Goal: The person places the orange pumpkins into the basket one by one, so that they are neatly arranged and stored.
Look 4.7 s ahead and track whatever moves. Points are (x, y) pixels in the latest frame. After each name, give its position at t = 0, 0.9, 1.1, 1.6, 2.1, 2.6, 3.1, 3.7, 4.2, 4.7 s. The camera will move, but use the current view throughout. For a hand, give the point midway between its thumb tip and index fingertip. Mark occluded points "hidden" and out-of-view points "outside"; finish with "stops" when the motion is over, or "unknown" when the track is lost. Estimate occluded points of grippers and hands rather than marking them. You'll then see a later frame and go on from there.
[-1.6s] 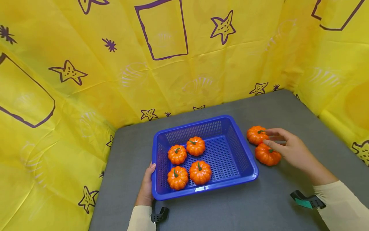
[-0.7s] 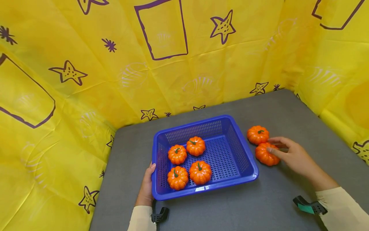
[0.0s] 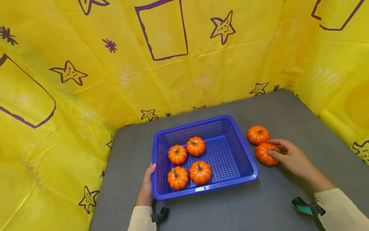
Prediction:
small orange pumpkin: (268, 155) (268, 155) (269, 154) (270, 151) (268, 148) (265, 146) (260, 142) (249, 142) (244, 142) (240, 139)
right hand: (267, 148) (269, 147) (270, 147) (272, 144) (271, 140) (270, 138) (264, 135) (252, 135) (246, 135) (241, 132)

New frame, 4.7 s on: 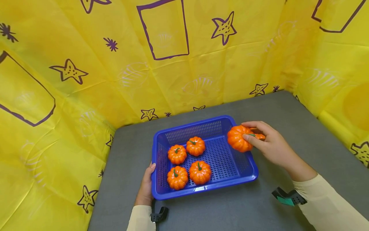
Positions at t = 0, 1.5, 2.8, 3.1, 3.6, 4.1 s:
small orange pumpkin: (240, 139) (223, 134) (219, 140) (220, 141) (218, 137) (215, 138)
right hand: (242, 132) (224, 128) (215, 136) (215, 135) (213, 133) (210, 136)

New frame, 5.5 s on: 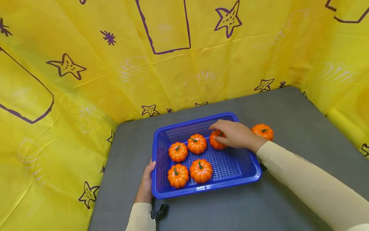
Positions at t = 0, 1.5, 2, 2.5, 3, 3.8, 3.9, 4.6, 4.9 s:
right hand: (211, 135) (238, 105) (256, 101) (262, 111) (263, 123) (261, 128) (262, 128) (266, 126) (267, 125)

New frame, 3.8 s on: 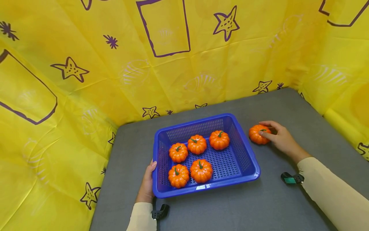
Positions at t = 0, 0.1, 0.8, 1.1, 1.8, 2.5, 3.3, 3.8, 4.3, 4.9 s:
small orange pumpkin: (260, 134) (260, 134) (263, 133) (263, 131) (261, 129) (257, 131) (247, 137) (240, 143) (232, 150) (222, 157)
right hand: (260, 128) (260, 128) (264, 126) (265, 125) (263, 123) (260, 125) (249, 130) (240, 136) (231, 144) (220, 152)

